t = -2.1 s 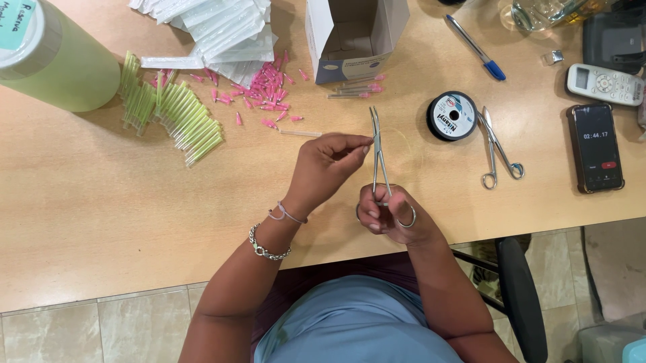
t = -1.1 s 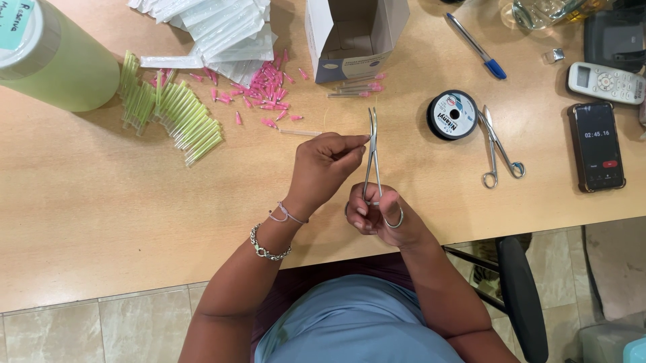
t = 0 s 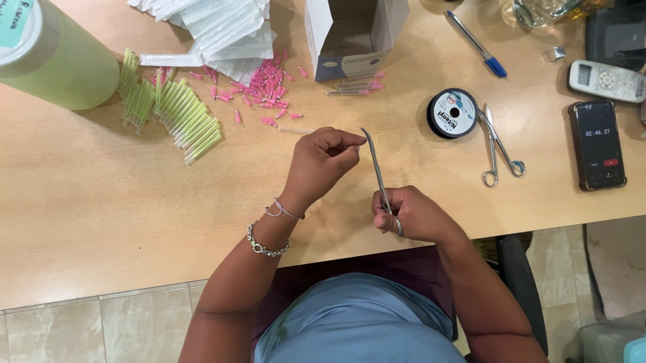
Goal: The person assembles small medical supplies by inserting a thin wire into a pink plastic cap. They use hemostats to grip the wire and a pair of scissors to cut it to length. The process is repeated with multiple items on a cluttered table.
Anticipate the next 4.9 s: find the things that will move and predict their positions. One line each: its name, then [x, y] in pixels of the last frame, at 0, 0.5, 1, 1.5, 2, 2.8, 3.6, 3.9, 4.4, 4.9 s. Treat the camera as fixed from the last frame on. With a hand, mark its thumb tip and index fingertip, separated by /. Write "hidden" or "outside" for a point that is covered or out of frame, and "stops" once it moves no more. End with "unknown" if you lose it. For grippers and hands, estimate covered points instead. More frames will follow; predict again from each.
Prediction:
steel hemostat: [380, 176] [379, 176] [377, 176] [377, 175] [377, 178] [377, 177] [377, 178] [415, 175] [413, 144] [441, 167]
short piece of yellow line: [368, 139] [375, 137] [372, 137] [372, 137] [373, 139] [372, 139] [371, 140] [323, 107] [326, 107] [337, 111]
left hand: [354, 150]/[362, 141] [352, 151]/[362, 141] [353, 149]/[362, 140] [354, 149]/[361, 141] [354, 151]/[363, 142] [352, 152]/[363, 141] [354, 150]/[364, 141] [316, 114]/[321, 106] [325, 114]/[324, 106] [337, 123]/[338, 117]
right hand: [370, 225]/[382, 223] [362, 218]/[380, 222] [361, 219]/[380, 222] [359, 215]/[382, 219] [360, 221]/[383, 221] [360, 217]/[383, 222] [359, 221]/[377, 215] [402, 222]/[413, 196] [421, 177]/[434, 161] [343, 109]/[342, 109]

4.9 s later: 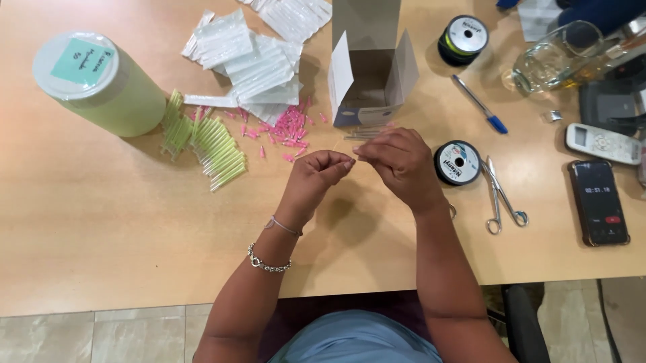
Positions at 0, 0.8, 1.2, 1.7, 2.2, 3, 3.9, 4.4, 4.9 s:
short piece of yellow line: [353, 155] [357, 162] [344, 176] [370, 153] [349, 163] [357, 159] [351, 160] [354, 162] [352, 182]
left hand: [352, 165]/[353, 161] [354, 170]/[361, 152] [339, 152]/[336, 127] [358, 183]/[364, 160] [346, 159]/[346, 140] [348, 164]/[356, 156] [344, 160]/[346, 165] [346, 174]/[351, 156] [352, 189]/[357, 174]
right hand: [359, 154]/[358, 154] [358, 153]/[357, 148] [346, 174]/[346, 171] [373, 148]/[373, 147] [355, 166]/[356, 169] [364, 161]/[363, 164] [358, 157]/[360, 162] [366, 157]/[363, 158] [355, 177]/[356, 175]

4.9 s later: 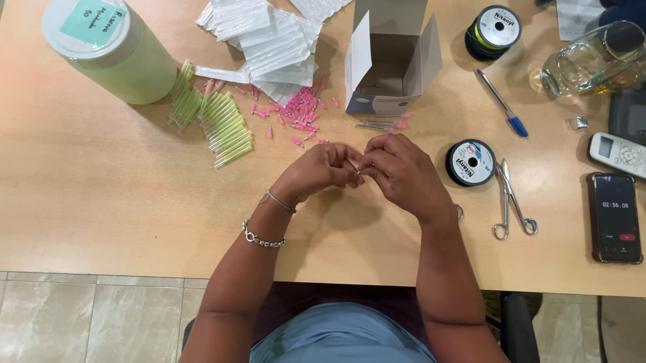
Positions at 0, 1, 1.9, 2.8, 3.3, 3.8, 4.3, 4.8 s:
short piece of yellow line: [359, 171] [366, 152] [354, 155] [358, 147] [364, 145] [361, 148] stops
left hand: [358, 179]/[365, 164] [353, 150]/[356, 147] [348, 155]/[350, 154] [350, 151]/[349, 139] [344, 143]/[347, 139] [351, 152]/[357, 146] stops
right hand: [362, 167]/[364, 165] [375, 148]/[374, 150] [358, 158]/[351, 141] [360, 144]/[360, 143] [369, 141]/[367, 141] [367, 143]/[367, 144] [366, 146]/[365, 147] [362, 147]/[362, 147]

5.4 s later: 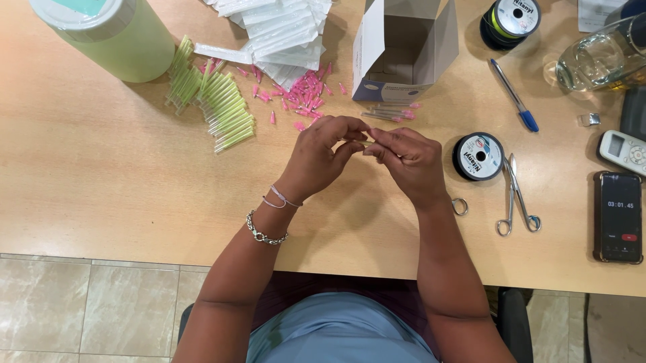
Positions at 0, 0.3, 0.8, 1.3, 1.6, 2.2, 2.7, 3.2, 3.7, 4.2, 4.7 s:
clear plastic needle cap: [361, 142] [362, 138] [365, 139] [361, 149] [359, 148] [361, 147] [364, 146] [362, 151] [365, 150] [368, 134] [372, 132]
left hand: [362, 144]/[363, 129] [359, 140]/[361, 129] [365, 144]/[367, 135] [358, 153]/[359, 152] [356, 154]/[359, 151] [361, 148]/[366, 141] [367, 150]/[371, 140] [361, 154]/[363, 151] [365, 156]/[369, 148] [365, 140]/[374, 127] [366, 136]/[374, 123]
right hand: [369, 145]/[370, 132] [368, 146]/[374, 120] [376, 140]/[377, 128] [365, 154]/[362, 141] [366, 152]/[365, 143] [364, 144]/[363, 138] [368, 146]/[368, 140] [370, 148]/[365, 150] [369, 148]/[367, 149] [377, 132]/[380, 129] [376, 130]/[381, 127]

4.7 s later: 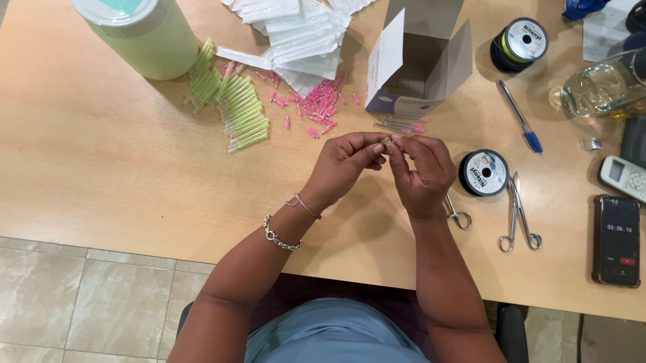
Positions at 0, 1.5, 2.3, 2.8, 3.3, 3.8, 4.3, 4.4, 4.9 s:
needle with pink hub: hidden hidden hidden [394, 154] [413, 149] [458, 131] [397, 147] [396, 151] [390, 158]
clear plastic needle cap: hidden hidden hidden [390, 155] [406, 154] [382, 137] stops
left hand: [379, 146]/[387, 134] [212, 76]/[214, 77] [387, 137]/[385, 131] [388, 153]/[386, 150] [397, 156]/[397, 156] [379, 137]/[379, 133] [366, 136]/[368, 125] [364, 136]/[366, 126] [374, 138]/[371, 128]
right hand: [391, 140]/[396, 138] [444, 128]/[440, 120] [411, 140]/[409, 132] [397, 154]/[397, 148] [415, 142]/[417, 156] [465, 134]/[470, 130] [407, 152]/[407, 142] [403, 156]/[402, 147] [462, 186]/[494, 145]

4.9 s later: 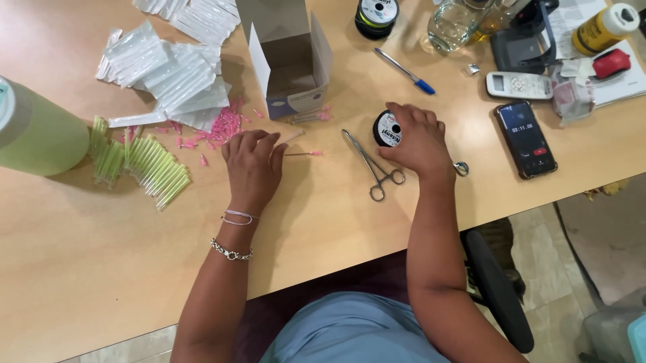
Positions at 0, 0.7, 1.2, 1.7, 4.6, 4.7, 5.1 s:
black line spool with white label: [394, 129] [372, 167] [369, 153] [353, 156] [394, 233] [393, 237] [386, 235]
left hand: [283, 145]/[277, 137] [351, 191]/[331, 146] [343, 192]/[335, 185] [338, 184]/[335, 183] unknown
right hand: [379, 152]/[389, 107] [410, 166]/[371, 122] [404, 151]/[367, 126] [383, 153]/[374, 143] [375, 212]/[370, 212] [372, 221]/[366, 219] [366, 221]/[363, 218]

